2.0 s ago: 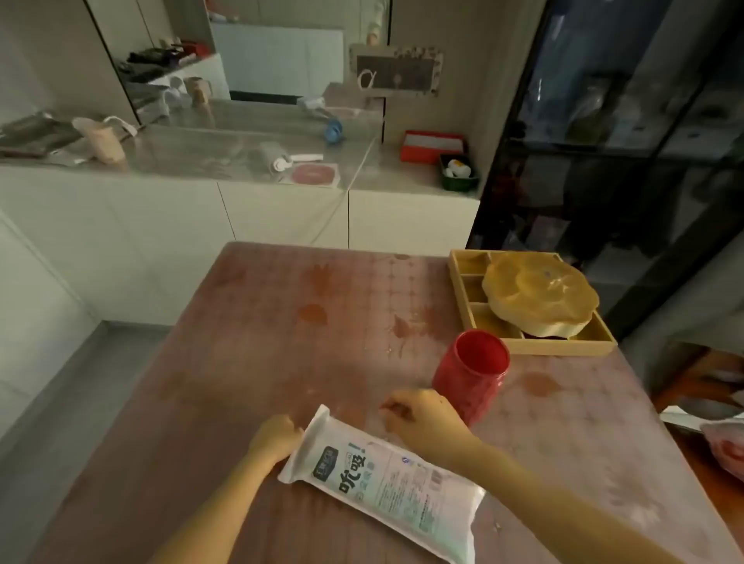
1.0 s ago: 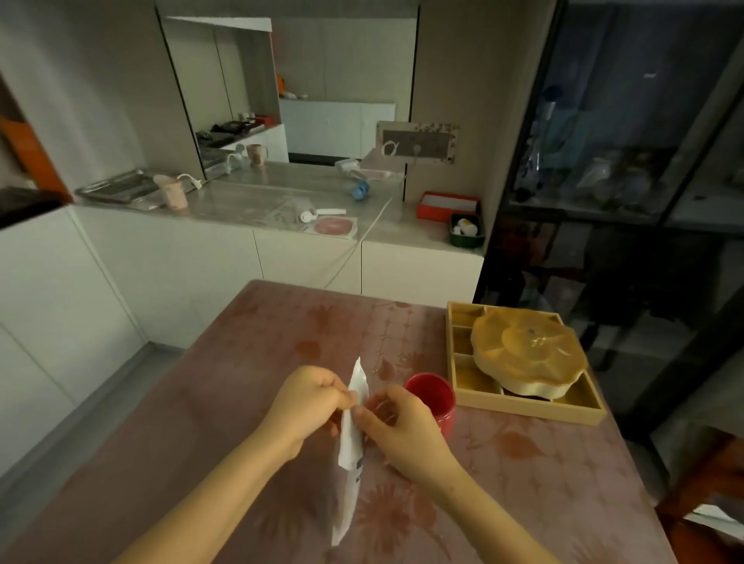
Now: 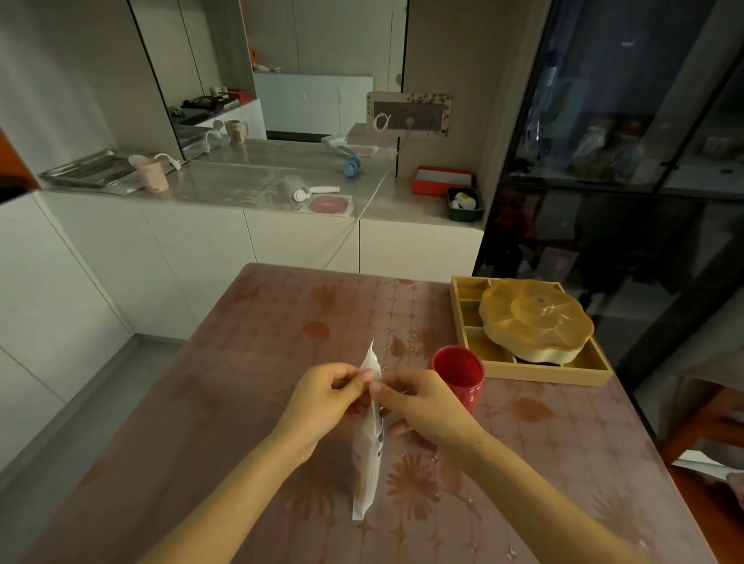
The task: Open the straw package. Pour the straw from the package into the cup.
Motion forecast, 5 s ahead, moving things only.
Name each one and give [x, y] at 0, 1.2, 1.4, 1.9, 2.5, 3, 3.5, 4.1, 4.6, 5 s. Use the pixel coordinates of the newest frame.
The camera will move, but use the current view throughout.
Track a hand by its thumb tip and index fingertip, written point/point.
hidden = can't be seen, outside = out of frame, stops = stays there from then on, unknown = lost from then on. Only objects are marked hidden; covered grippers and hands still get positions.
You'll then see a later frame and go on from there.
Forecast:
white plastic straw package: [367, 442] [380, 457] [381, 454] [384, 451] [407, 430] [355, 381] [353, 264] [317, 306] [338, 352] [378, 370]
bunch of pink, green and orange straws: hidden hidden hidden hidden hidden hidden hidden [468, 325] [475, 321] [488, 286]
left hand: [369, 371]/[378, 390] [381, 405]/[372, 422] [377, 404]/[364, 420] [382, 406]/[371, 378] [454, 460]/[429, 379] [361, 419]/[412, 355] [358, 298]/[450, 316] [331, 335]/[402, 301] [374, 353]/[409, 300] [411, 373]/[415, 312]
right hand: [368, 382]/[366, 395] [388, 415]/[389, 423] [395, 410]/[404, 418] [415, 399]/[417, 413] [452, 393]/[452, 403] [460, 402]/[450, 411] [453, 344]/[404, 349] [485, 314]/[430, 321] [521, 293]/[493, 288] [518, 245]/[484, 257]

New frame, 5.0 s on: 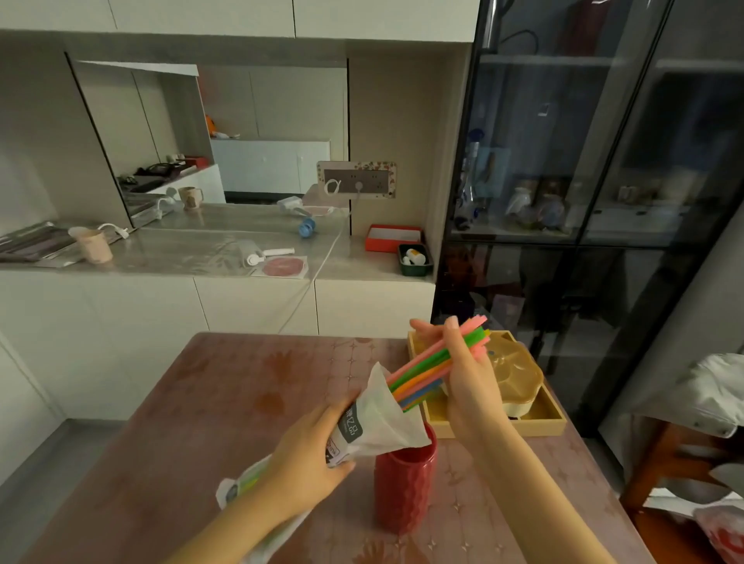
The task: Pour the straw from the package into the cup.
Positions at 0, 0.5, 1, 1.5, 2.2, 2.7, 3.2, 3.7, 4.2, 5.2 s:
white plastic straw package: [320, 459] [313, 449] [294, 454] [288, 443] [294, 425] [296, 354] [303, 264] [277, 367] [294, 410] [309, 430]
bunch of pink, green and orange straws: [413, 370] [420, 315] [476, 316] [466, 367] [404, 430] stops
bunch of multicolored straws with blue: hidden hidden hidden hidden hidden hidden [417, 376] [408, 366] [406, 374] [426, 334]
left hand: [359, 455]/[359, 388] [354, 445]/[339, 374] [333, 445]/[320, 378] [324, 437]/[310, 373] [327, 427]/[322, 365] [307, 375]/[375, 331] [350, 304]/[418, 307] [289, 384]/[343, 347] [310, 434]/[348, 379] [346, 428]/[335, 377]
right hand: [446, 318]/[417, 331] [474, 244]/[453, 273] [563, 233]/[549, 265] [513, 288]/[507, 323] [390, 391]/[405, 371] [438, 346]/[406, 347] [406, 348]/[376, 345] [466, 338]/[406, 337] [402, 345]/[393, 351] [468, 257]/[457, 287]

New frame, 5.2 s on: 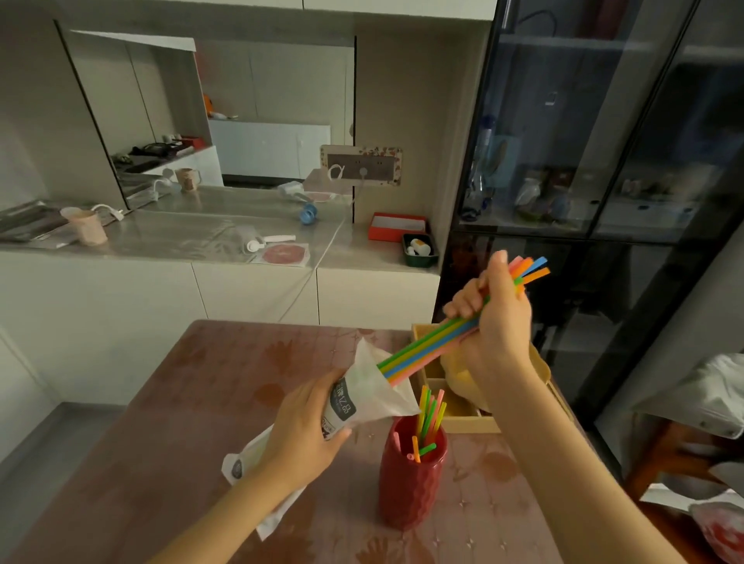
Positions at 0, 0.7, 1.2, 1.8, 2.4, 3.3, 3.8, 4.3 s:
white plastic straw package: [316, 428] [279, 428] [281, 426] [293, 419] [293, 411] [293, 294] [305, 247] [277, 340]
bunch of multicolored straws with blue: [448, 334] [517, 354] [495, 378] [416, 415] [419, 439] stops
bunch of green, pink and yellow straws: hidden hidden hidden hidden hidden hidden [428, 364] [411, 327]
left hand: [355, 426]/[344, 373] [315, 424]/[305, 371] [317, 418]/[310, 368] [324, 419]/[319, 366] [327, 414]/[319, 362] [302, 318]/[368, 293] [335, 274]/[399, 280] [289, 345]/[338, 311]
right hand: [493, 251]/[481, 283] [565, 265]/[558, 316] [512, 302]/[518, 350] [390, 380]/[399, 387] [401, 396]/[413, 378] [440, 341]/[405, 341] [427, 337]/[391, 336] [476, 330]/[422, 322]

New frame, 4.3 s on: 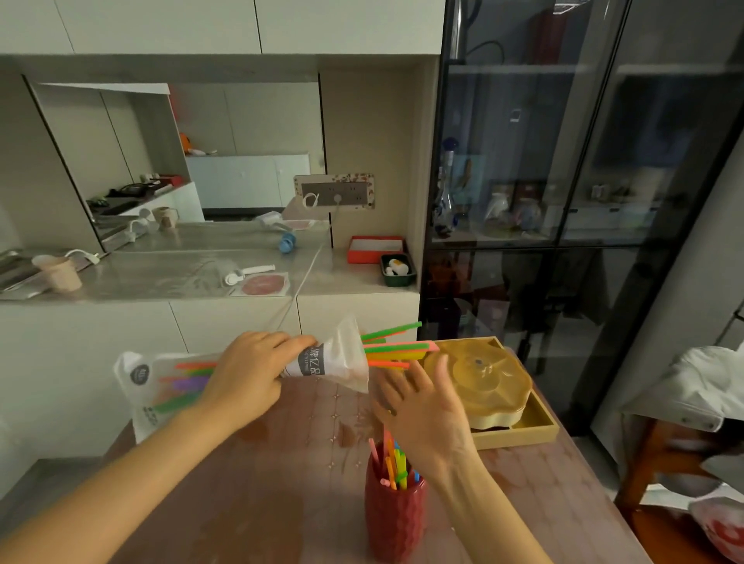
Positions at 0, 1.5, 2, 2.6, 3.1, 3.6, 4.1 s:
white plastic straw package: [244, 377] [280, 468] [264, 452] [277, 450] [280, 443] [283, 429] [275, 355]
bunch of green, pink and yellow straws: [378, 351] [423, 304] [444, 353] [393, 425] [397, 460] stops
left hand: [258, 381]/[305, 341] [317, 450]/[298, 398] [293, 436]/[266, 384] [308, 436]/[286, 386] [310, 426]/[287, 378] [319, 432]/[307, 375] [274, 369]/[344, 337]
right hand: [436, 350]/[389, 345] [483, 208]/[474, 250] [454, 259]/[464, 305] [375, 358]/[380, 389] [385, 381]/[382, 362] [394, 395]/[384, 378] [378, 396]/[373, 382]

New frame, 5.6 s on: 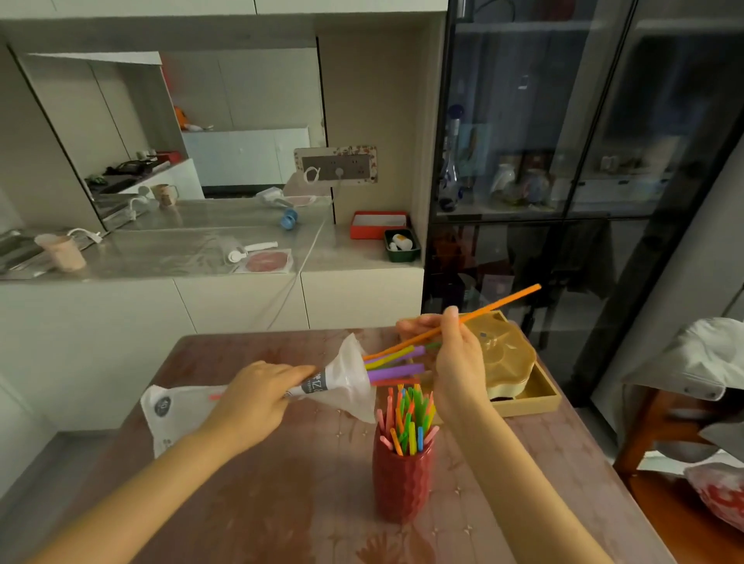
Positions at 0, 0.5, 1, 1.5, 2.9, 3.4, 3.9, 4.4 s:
white plastic straw package: [263, 398] [237, 415] [248, 410] [256, 396] [249, 396] [267, 396] stops
orange straw: [448, 324] [489, 318] [418, 388] [398, 393] [398, 393] hidden hidden hidden
bunch of purple, green and yellow straws: [384, 367] [345, 372] [353, 372] [353, 341] [447, 338] [431, 321] [378, 333] [400, 381]
pair of green and pink straws: hidden hidden hidden hidden [327, 349] [343, 353] [347, 344] [349, 348]
left hand: [282, 405]/[312, 376] [257, 410]/[277, 383] [264, 409]/[285, 380] [280, 386]/[290, 360] [276, 389]/[277, 358] [295, 387]/[299, 357] [300, 379]/[303, 349] [301, 384]/[303, 354]
right hand: [452, 307]/[419, 322] [490, 302]/[466, 333] [414, 352]/[410, 365] [417, 346]/[424, 319] [459, 259]/[465, 302] [435, 262]/[445, 306] [360, 285]/[378, 320] [376, 369]/[386, 356]

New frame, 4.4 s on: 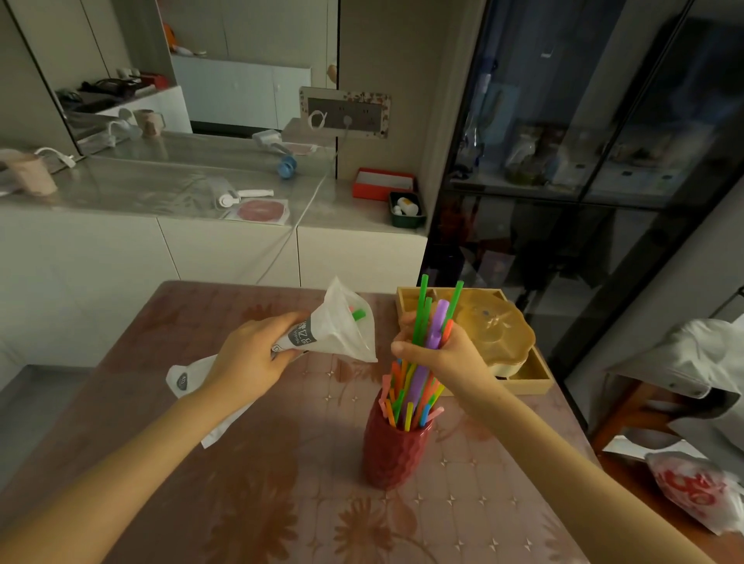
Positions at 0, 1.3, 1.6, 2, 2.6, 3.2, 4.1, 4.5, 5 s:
white plastic straw package: [270, 355] [276, 232] [306, 158] [272, 191] [254, 191] [202, 205] [285, 370] [287, 359] [295, 353]
bunch of purple, green and yellow straws: [424, 361] [444, 417] [444, 417] [444, 417] [444, 417] [444, 417] [444, 417] [444, 417] hidden
pair of green and pink straws: [357, 315] [258, 219] [319, 157] [279, 185] [338, 294] [380, 292] [498, 330] [512, 298] [494, 300]
left hand: [301, 348]/[306, 316] [292, 262]/[383, 267] [335, 235]/[419, 283] [301, 275]/[402, 261] [262, 253]/[368, 275] [247, 243]/[296, 248] [295, 385]/[270, 382] [302, 379]/[294, 360] [307, 371]/[299, 345]
right hand: [388, 342]/[399, 329] [424, 305]/[374, 308] [393, 308]/[343, 303] [383, 308]/[342, 306] [396, 302]/[349, 311] [433, 310]/[419, 311] [540, 266]/[518, 282] [546, 242]/[529, 255] [518, 232]/[499, 256]

